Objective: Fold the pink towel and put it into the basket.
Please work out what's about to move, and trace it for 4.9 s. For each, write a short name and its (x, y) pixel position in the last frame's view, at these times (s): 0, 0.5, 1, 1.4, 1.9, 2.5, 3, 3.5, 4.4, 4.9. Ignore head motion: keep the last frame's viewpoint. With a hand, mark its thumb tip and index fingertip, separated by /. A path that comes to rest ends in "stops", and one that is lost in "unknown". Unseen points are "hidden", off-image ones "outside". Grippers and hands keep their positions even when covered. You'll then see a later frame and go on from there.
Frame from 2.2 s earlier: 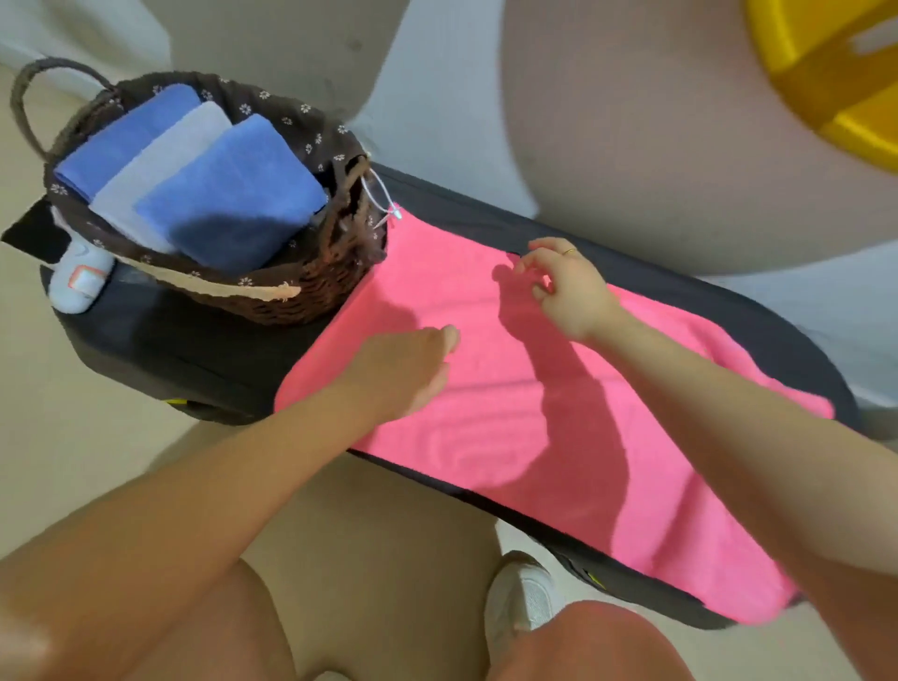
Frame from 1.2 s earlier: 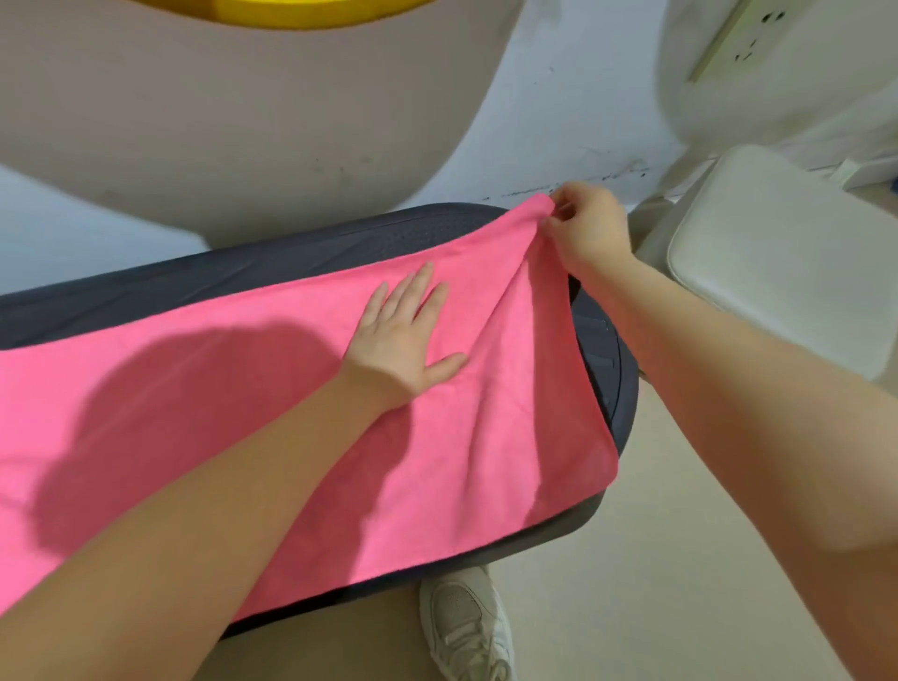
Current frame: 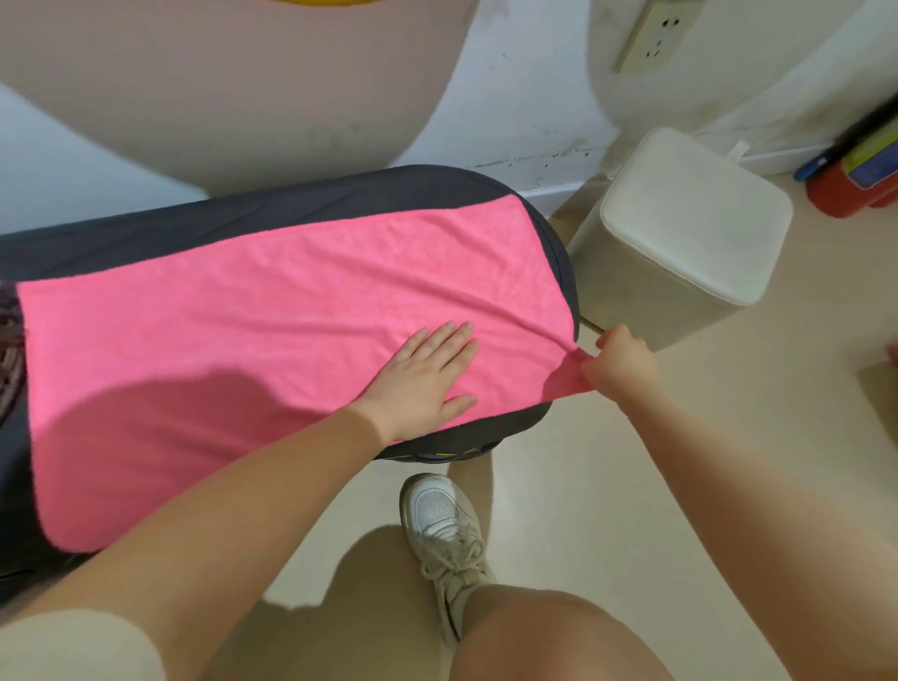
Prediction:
pink towel: (288, 344) (316, 315) (298, 377) (303, 381) (213, 396) (296, 324) (363, 328) (374, 352) (369, 352) (366, 326)
left hand: (480, 391)/(479, 331) (158, 393)/(132, 369) (81, 479)/(55, 501) (38, 461)/(36, 470) outside (265, 347)/(247, 356) (474, 368)/(472, 373) (326, 274)/(335, 262) (260, 242)/(252, 240) (226, 206)/(220, 207)
right hand: (589, 359)/(592, 361) (198, 339)/(195, 338) (54, 402)/(25, 409) (79, 297)/(71, 292) outside (283, 176)/(252, 160) (474, 238)/(456, 210) (468, 223)/(477, 210) (446, 240)/(449, 242) (440, 188)/(444, 188)

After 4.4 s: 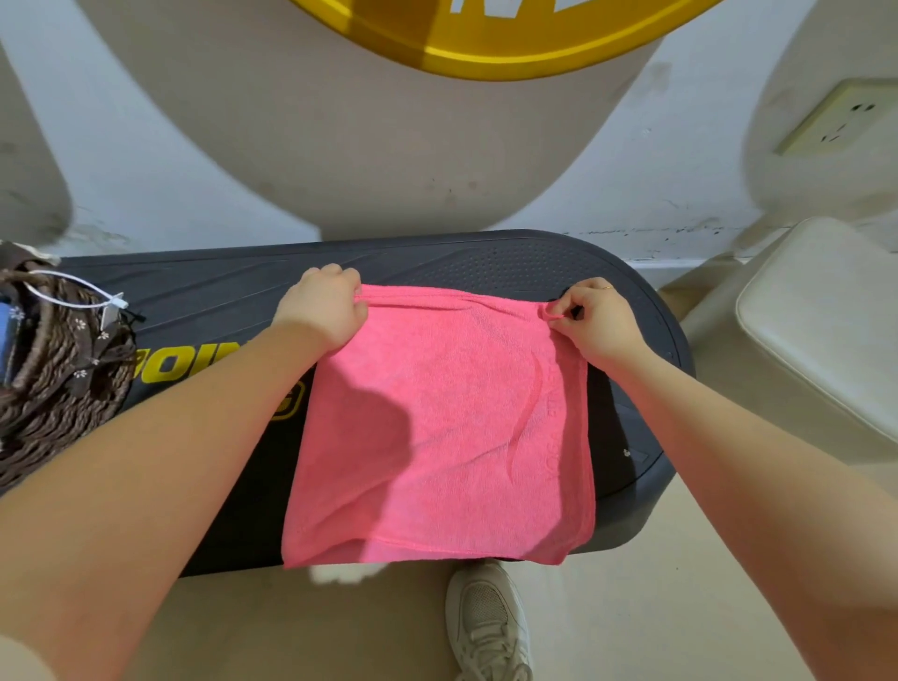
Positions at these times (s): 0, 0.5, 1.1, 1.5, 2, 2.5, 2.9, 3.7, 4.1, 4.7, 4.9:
pink towel: (446, 424) (448, 398) (452, 363) (443, 365) (443, 365) (436, 378) (443, 372) (441, 353) (441, 359) (449, 445) (453, 423)
left hand: (358, 294)/(350, 289) (334, 255)/(327, 254) (365, 363)/(357, 356) (352, 469)/(347, 440) (313, 476)/(338, 465) (333, 520)/(334, 514) (329, 520)/(326, 506) (310, 437)/(319, 431) (307, 472)/(337, 428) (332, 477)/(320, 498) (324, 387)/(321, 414)
right hand: (549, 315)/(551, 317) (552, 260)/(558, 262) (580, 318)/(574, 324) (586, 437)/(591, 449) (574, 450)/(572, 461) (541, 429)/(558, 403) (544, 478)/(539, 421) (587, 427)/(593, 418) (592, 439)/(584, 411) (622, 492)/(631, 497) (598, 405)/(593, 421)

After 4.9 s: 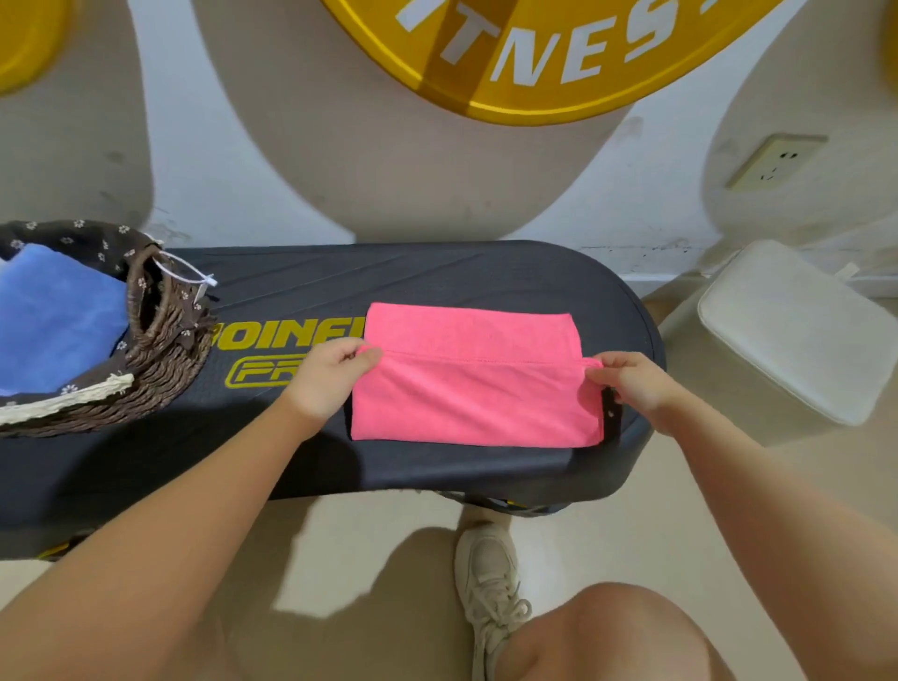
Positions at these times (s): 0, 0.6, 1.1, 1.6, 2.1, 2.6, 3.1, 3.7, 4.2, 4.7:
pink towel: (477, 379) (475, 362) (478, 361) (476, 362) (466, 359) (472, 360) (447, 355) (434, 350) (432, 353) (471, 351)
left hand: (379, 349)/(374, 370) (385, 296)/(378, 308) (410, 330)/(418, 325) (427, 346)/(405, 323) (412, 352)/(382, 322) (512, 383)/(500, 326) (488, 371)/(511, 320) (429, 348)/(428, 320) (381, 357)/(356, 365) (470, 347)/(465, 320)
right hand: (588, 372)/(585, 381) (575, 315)/(573, 322) (562, 313)/(569, 310) (578, 304)/(579, 310) (494, 360)/(499, 321) (574, 375)/(593, 350) (510, 353)/(518, 330) (450, 374)/(448, 338) (445, 382)/(441, 327) (467, 345)/(445, 330)

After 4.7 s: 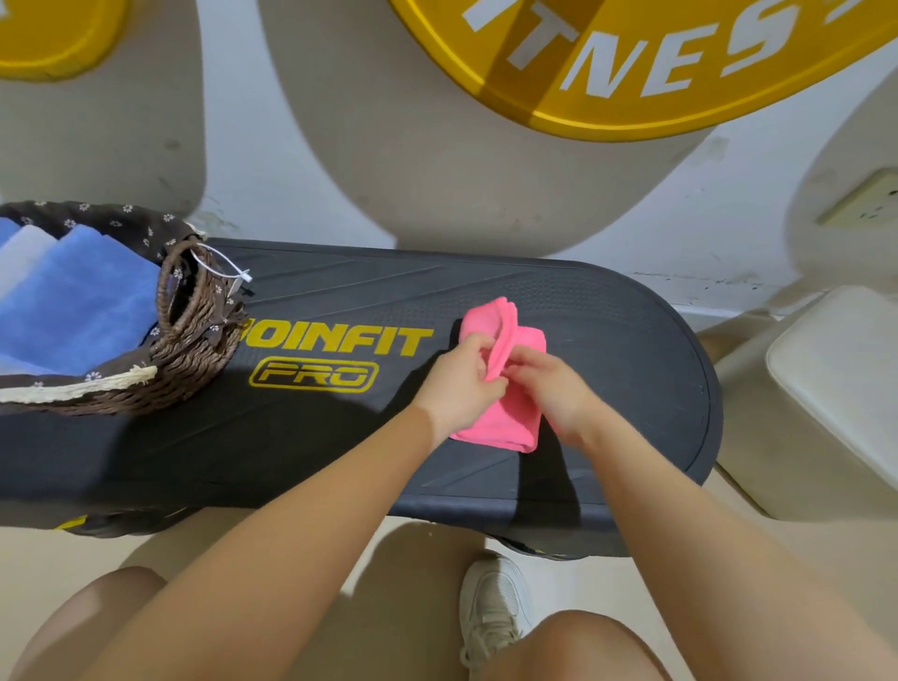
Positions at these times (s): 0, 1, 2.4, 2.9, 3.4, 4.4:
pink towel: (502, 379) (510, 373) (350, 332) (154, 258) (29, 279) (13, 304)
left hand: (501, 375)/(500, 344) (536, 457)/(526, 362) (350, 318)/(334, 299) (133, 289)/(101, 275) (23, 295)/(4, 268) (148, 366)/(144, 395)
right hand: (499, 372)/(476, 353) (536, 357)/(548, 349) (364, 321)/(357, 267) (239, 233)/(227, 220) (121, 232)/(129, 218) (177, 318)/(176, 303)

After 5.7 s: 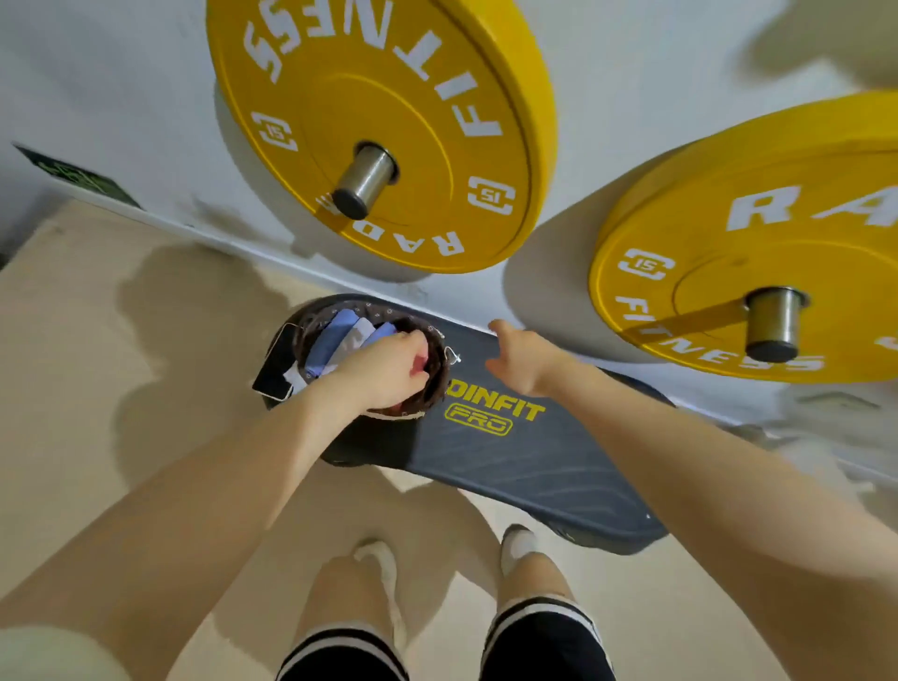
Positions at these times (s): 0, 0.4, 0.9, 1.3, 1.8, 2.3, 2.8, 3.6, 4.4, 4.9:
left hand: (424, 368)/(419, 355) (607, 442)/(607, 448) outside outside outside outside outside outside unknown
right hand: (489, 359)/(496, 330) (750, 541)/(728, 551) outside unknown

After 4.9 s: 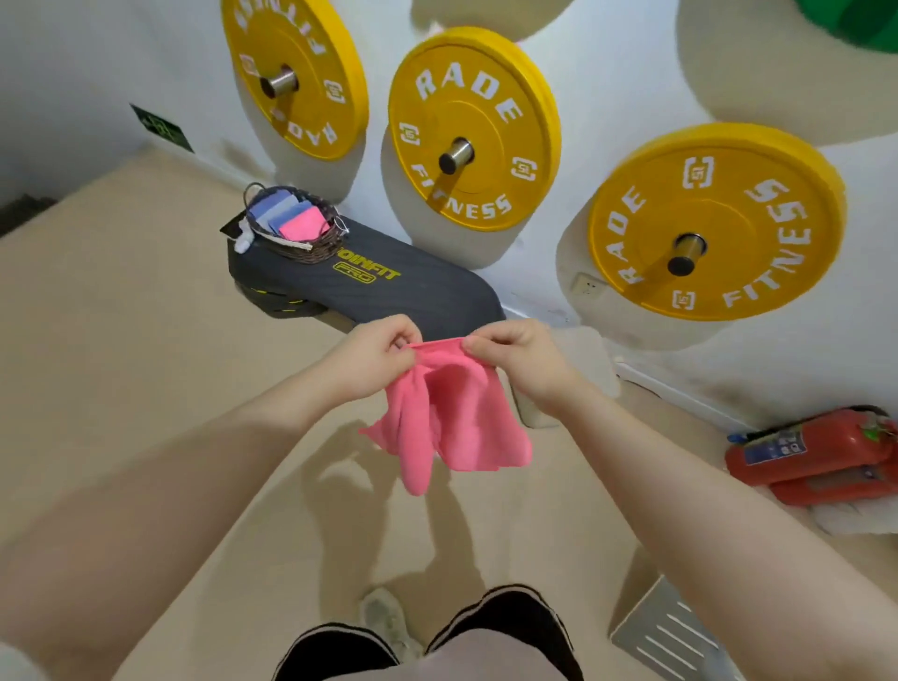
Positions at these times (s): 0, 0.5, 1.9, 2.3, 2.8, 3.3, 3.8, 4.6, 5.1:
pink towel: (449, 410) (374, 272) (425, 227) (428, 279) (412, 302) (412, 306) (400, 308) (392, 302) (394, 302)
left hand: (410, 352)/(418, 352) (329, 203)/(343, 214) (383, 205)/(382, 214) (384, 275)/(386, 278) (364, 303)/(356, 301) (360, 284)/(357, 278) (331, 278)/(327, 275) (307, 279)/(301, 272) (404, 289)/(409, 285)
right hand: (464, 346)/(464, 361) (402, 198)/(399, 201) (465, 243)/(461, 245) (447, 302)/(441, 301) (428, 333)/(419, 338) (375, 271)/(373, 275) (364, 253)/(360, 249) (357, 262)/(358, 241) (457, 283)/(467, 281)

